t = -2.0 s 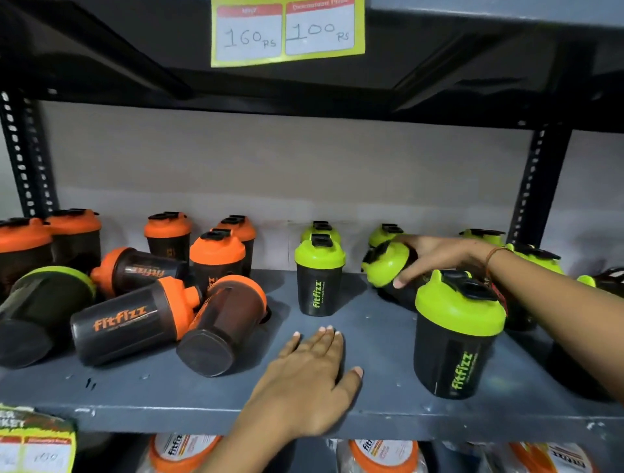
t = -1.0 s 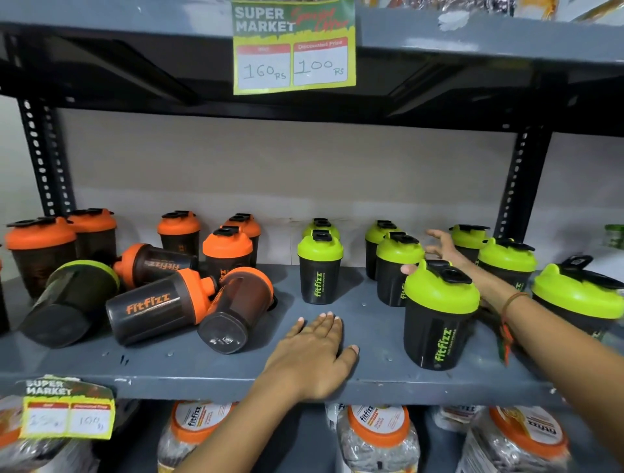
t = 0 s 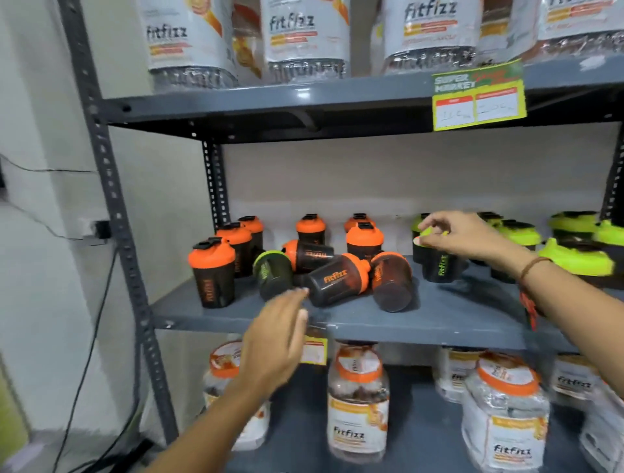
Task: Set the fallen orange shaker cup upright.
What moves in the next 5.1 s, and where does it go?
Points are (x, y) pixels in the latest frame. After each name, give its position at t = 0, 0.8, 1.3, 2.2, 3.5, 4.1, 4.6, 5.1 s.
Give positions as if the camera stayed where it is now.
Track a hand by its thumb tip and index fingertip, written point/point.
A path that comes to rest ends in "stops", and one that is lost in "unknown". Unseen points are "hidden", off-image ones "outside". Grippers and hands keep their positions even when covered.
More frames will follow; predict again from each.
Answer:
orange-lidded black shaker cup: (337, 279) (337, 279) (337, 279) (330, 285) (320, 282) (312, 278) stops
left hand: (301, 311)/(305, 291) (259, 309)/(254, 292) stops
right hand: (417, 241)/(421, 233) (373, 272)/(403, 272) (387, 294)/(395, 262) (327, 280)/(313, 241) (332, 282)/(310, 264) (307, 280)/(292, 275) (274, 266)/(263, 244) (246, 272)/(265, 251)

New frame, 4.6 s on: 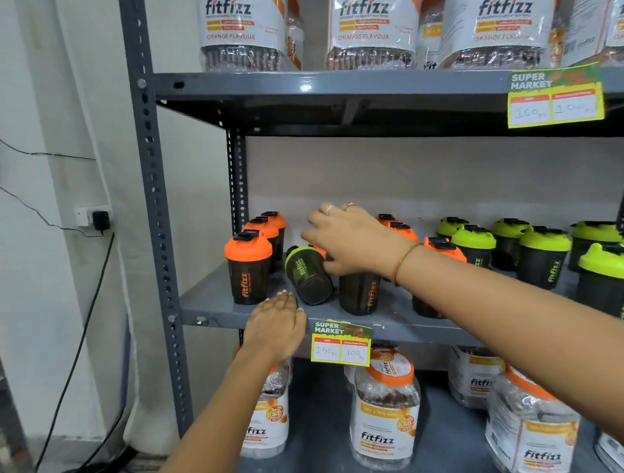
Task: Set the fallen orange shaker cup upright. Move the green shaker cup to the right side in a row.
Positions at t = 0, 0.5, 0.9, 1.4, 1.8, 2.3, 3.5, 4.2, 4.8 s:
green-lidded black shaker cup: (309, 275) (306, 280) (301, 267) (337, 194) (495, 201) (506, 277) hidden hidden hidden
orange-lidded black shaker cup: (331, 253) (331, 253) (331, 253) (331, 253) (331, 253) (331, 253) (331, 253) (327, 248) (326, 235)
left hand: (300, 306)/(292, 290) (300, 305)/(291, 288) (298, 306)/(290, 290) (298, 305)/(293, 290) (299, 305)/(293, 290) (299, 304)/(294, 288) (302, 304)/(296, 290) (314, 298)/(310, 274) (314, 295)/(310, 271)
right hand: (325, 260)/(312, 237) (281, 267)/(297, 247) (279, 263)/(291, 229) (313, 181)/(344, 152) (475, 183)/(514, 153) (489, 267)/(520, 240) (322, 226)/(315, 200) (321, 259)/(310, 241) (323, 231)/(333, 216)

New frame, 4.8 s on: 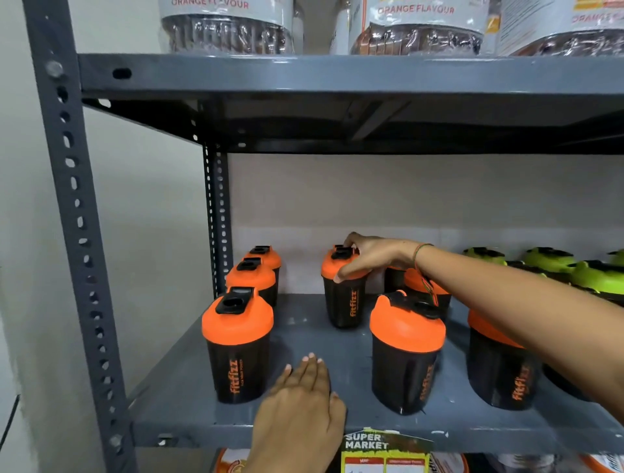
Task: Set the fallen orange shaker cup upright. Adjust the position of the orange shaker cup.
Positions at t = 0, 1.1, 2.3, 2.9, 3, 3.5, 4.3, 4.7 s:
orange-lidded black shaker cup: (505, 357) (505, 357) (471, 351) stops
orange-lidded black shaker cup: (406, 351) (406, 351) (371, 352) stops
orange-lidded black shaker cup: (344, 287) (366, 290) (366, 290) (366, 290) (366, 290) (366, 290) (352, 280) (349, 283)
left hand: (337, 382)/(325, 340) (429, 388)/(357, 324) (407, 394)/(352, 342) (332, 391)/(313, 363) (330, 390)/(311, 358) (330, 391)/(315, 357) (335, 384)/(323, 341) (333, 382)/(322, 342)
right hand: (336, 277)/(344, 254) (549, 256)/(607, 211) (449, 389)/(489, 346) (480, 394)/(509, 318) (506, 381)/(523, 318) (391, 229)/(393, 217) (357, 285)/(335, 264) (362, 252)/(347, 222)

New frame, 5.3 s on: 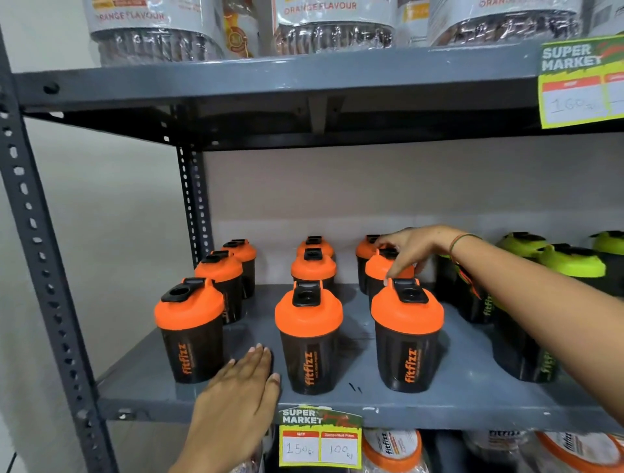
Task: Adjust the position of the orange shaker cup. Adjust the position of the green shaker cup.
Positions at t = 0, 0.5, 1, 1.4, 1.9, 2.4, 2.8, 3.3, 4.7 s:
green-lidded black shaker cup: (527, 341) (527, 341) (527, 341) (527, 341) (542, 329) (533, 328) (528, 326) (515, 324) (515, 324)
left hand: (276, 365)/(271, 330) (276, 367)/(271, 332) (273, 369)/(267, 339) (237, 370)/(254, 356) (452, 388)/(362, 320) (452, 368)/(384, 327) (452, 367)/(379, 318) (620, 406)/(524, 320) (602, 375)/(517, 335)
right hand: (387, 280)/(372, 248) (381, 282)/(363, 252) (416, 208)/(416, 187) (574, 272)/(586, 248) (509, 359)/(545, 317) (517, 365)/(537, 319) (525, 365)/(540, 310) outside outside

